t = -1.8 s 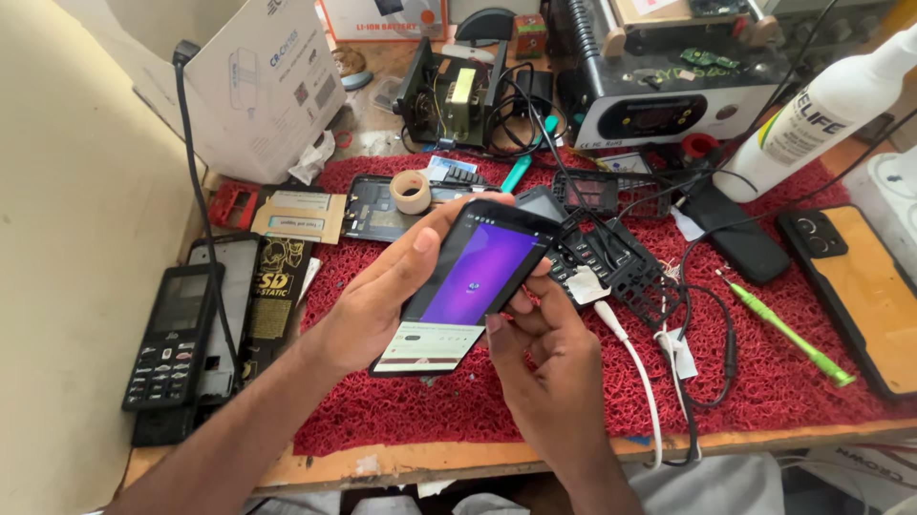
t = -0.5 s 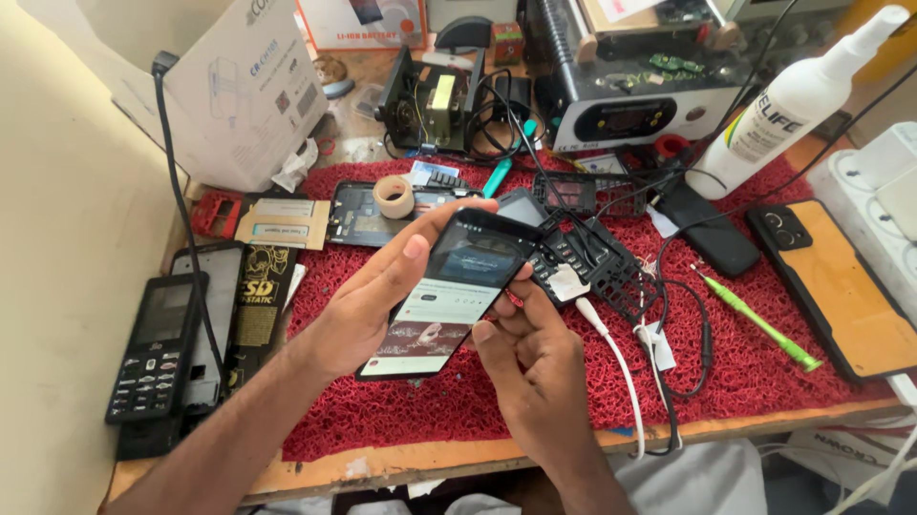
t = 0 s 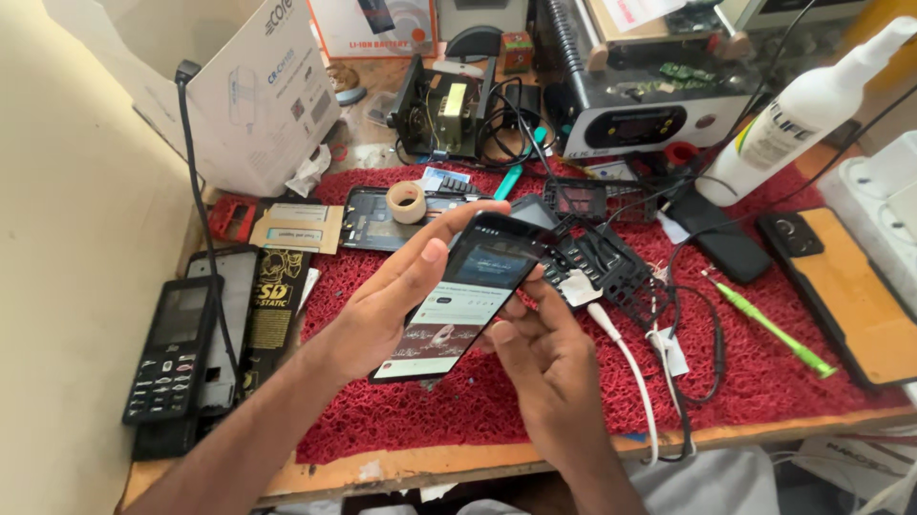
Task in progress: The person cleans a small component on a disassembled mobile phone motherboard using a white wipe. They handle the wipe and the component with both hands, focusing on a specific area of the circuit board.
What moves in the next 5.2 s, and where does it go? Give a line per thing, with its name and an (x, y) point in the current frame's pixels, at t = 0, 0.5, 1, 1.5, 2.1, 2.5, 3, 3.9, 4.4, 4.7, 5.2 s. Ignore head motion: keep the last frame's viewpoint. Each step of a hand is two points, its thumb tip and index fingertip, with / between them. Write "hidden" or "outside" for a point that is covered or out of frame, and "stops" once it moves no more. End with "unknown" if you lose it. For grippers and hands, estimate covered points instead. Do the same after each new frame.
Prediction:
opened smartphone with exposed motherboard: (461, 298) (458, 297) (459, 302) (480, 347) (442, 365) stops
left hand: (435, 241)/(501, 208) (430, 243)/(492, 209) (440, 252)/(498, 221) (529, 397)/(556, 298) (478, 399)/(511, 363) (494, 387)/(500, 367) (496, 380)/(505, 350) (493, 387)/(494, 368) (478, 399)/(485, 379) (468, 397)/(477, 375) (462, 392)/(471, 376)
right hand: (501, 323)/(500, 272) (522, 316)/(502, 269) (532, 304)/(502, 270) (623, 271)/(543, 247) (602, 278)/(546, 250) (602, 282)/(546, 252) (602, 286)/(546, 256) (597, 287)/(542, 258) (581, 292)/(536, 269) (572, 295)/(526, 278) (522, 368)/(518, 349)

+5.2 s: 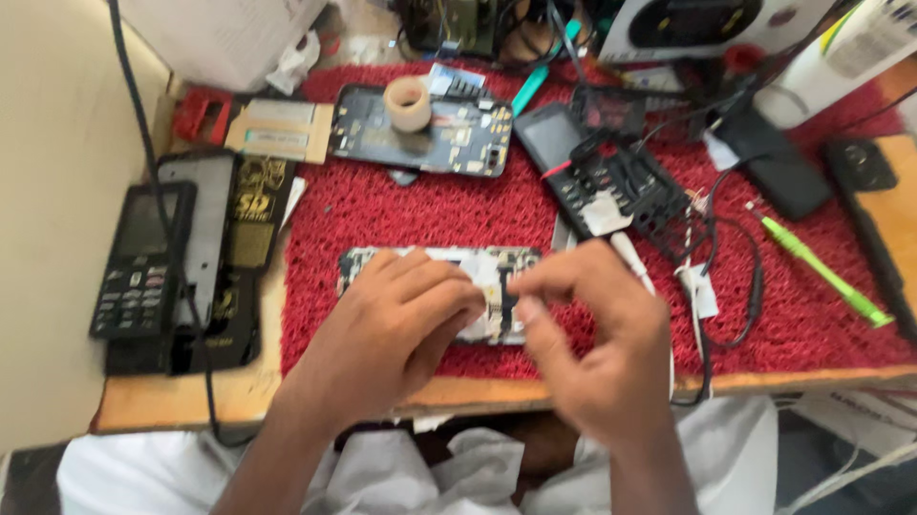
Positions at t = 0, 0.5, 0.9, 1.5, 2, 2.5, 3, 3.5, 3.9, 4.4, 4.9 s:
small white wipe: (476, 323) (478, 322) (474, 322) (471, 322) (476, 308) (466, 309) (463, 313) (461, 319) (457, 310) stops
left hand: (461, 325)/(472, 309) (463, 323)/(474, 304) (484, 350)/(481, 285) (488, 322)/(479, 238) (477, 322)/(474, 242) (465, 313)/(454, 240) (450, 317)/(468, 288) (449, 334)/(465, 316) (450, 351)/(467, 323) (448, 357)/(468, 329) (449, 363)/(473, 330)
right hand: (528, 303)/(524, 283) (484, 346)/(503, 322) (515, 345)/(502, 315) (546, 320)/(522, 300) (530, 338)/(495, 313) (524, 336)/(496, 320) (520, 337)/(495, 321) (542, 330)/(513, 312) (545, 333)/(516, 309) stops

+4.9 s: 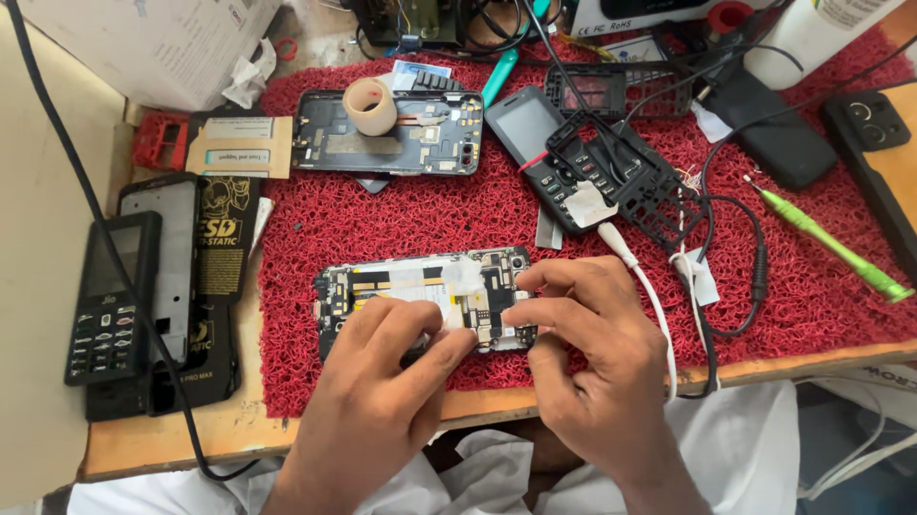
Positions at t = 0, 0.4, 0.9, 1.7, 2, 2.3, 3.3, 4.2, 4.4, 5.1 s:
left hand: (448, 367)/(468, 333) (444, 364)/(460, 333) (449, 360)/(463, 331) (457, 388)/(468, 333) (462, 380)/(474, 328) (478, 377)/(478, 324) (511, 408)/(477, 328) unknown
right hand: (547, 332)/(516, 311) (520, 359)/(503, 315) (514, 364)/(506, 339) (515, 358)/(507, 336) (521, 352)/(510, 333) (524, 349)/(513, 333) (523, 325)/(503, 236) (482, 310)/(483, 288) (487, 273)/(487, 265) (536, 300)/(532, 292)

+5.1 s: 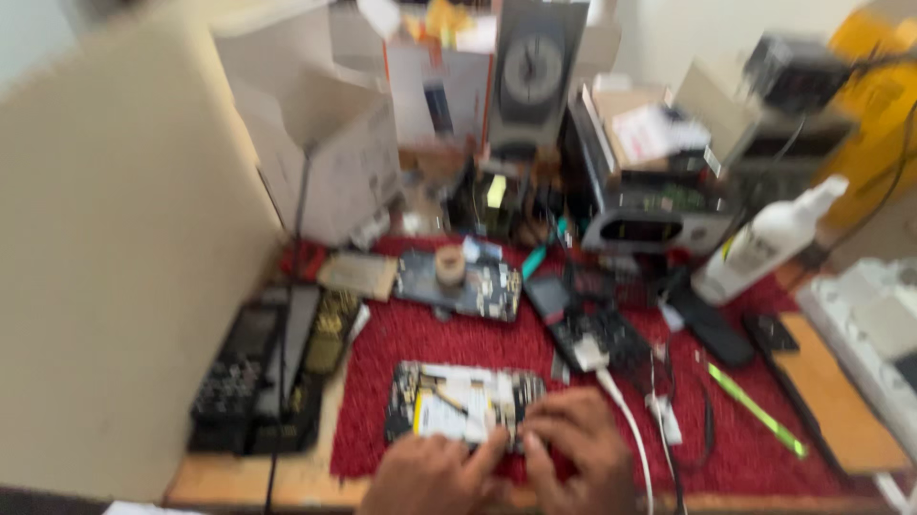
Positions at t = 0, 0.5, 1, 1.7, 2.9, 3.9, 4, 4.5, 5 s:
small white wipe: (476, 426) (476, 426) (476, 426) (482, 427) (488, 430) stops
left hand: (496, 487)/(495, 432) (500, 504)/(492, 443) (492, 501)/(492, 449) (478, 471)/(468, 433) (483, 493)/(496, 439) (486, 478)/(487, 437) stops
right hand: (536, 442)/(533, 433) (529, 451)/(524, 437) (513, 470)/(505, 443) (515, 469)/(511, 440) stops

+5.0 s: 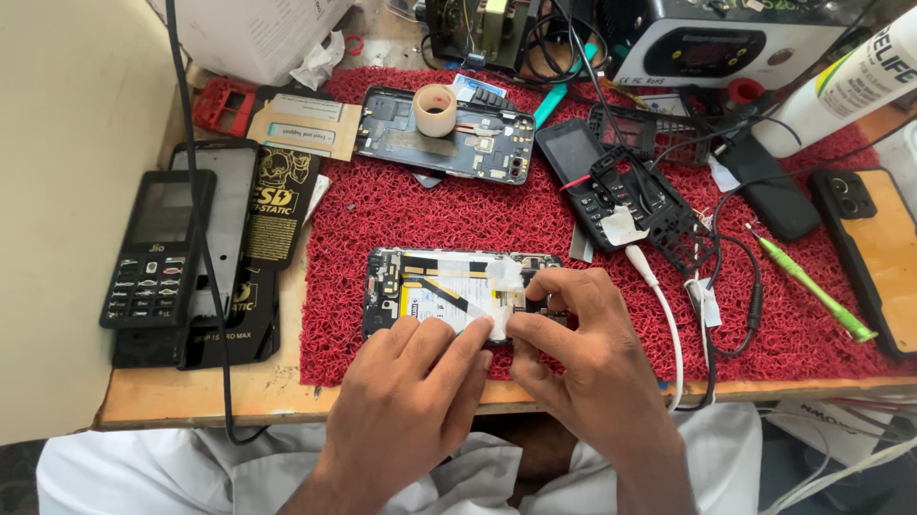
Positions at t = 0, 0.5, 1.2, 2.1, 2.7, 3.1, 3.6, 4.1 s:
left hand: (484, 363)/(484, 322) (480, 373)/(492, 324) (482, 370)/(503, 314) (481, 380)/(499, 322) (479, 365)/(489, 323) stops

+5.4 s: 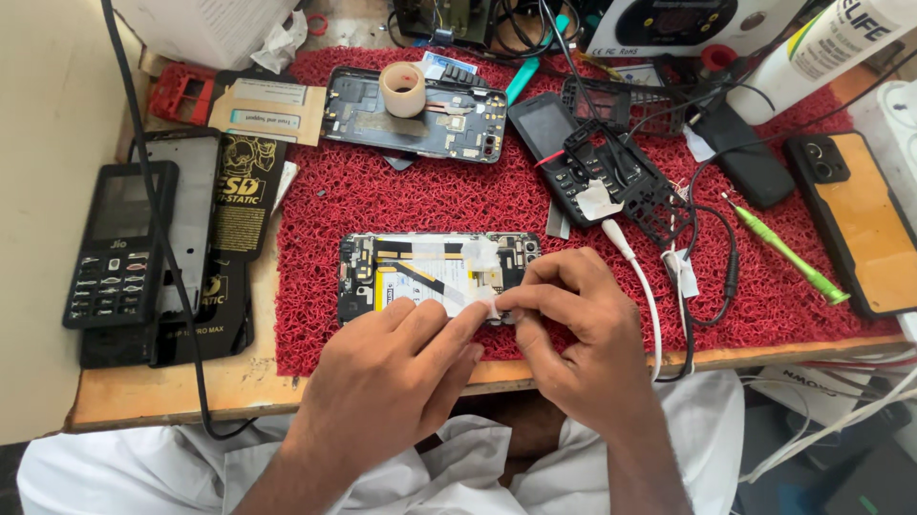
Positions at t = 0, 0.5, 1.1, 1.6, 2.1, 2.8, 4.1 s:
small white wipe: (484, 302) (481, 301) (479, 297) (472, 299) stops
left hand: (474, 355)/(479, 308) (478, 357)/(479, 308) (484, 344)/(478, 311) (483, 313)/(469, 310) (462, 316)/(452, 306) (461, 316)/(451, 281) (457, 331)/(469, 270)
right hand: (519, 318)/(506, 298) (517, 320)/(502, 301) (523, 315)/(503, 297) (522, 317)/(510, 296) (518, 331)/(505, 306) (512, 337)/(494, 312) (511, 339)/(493, 308)

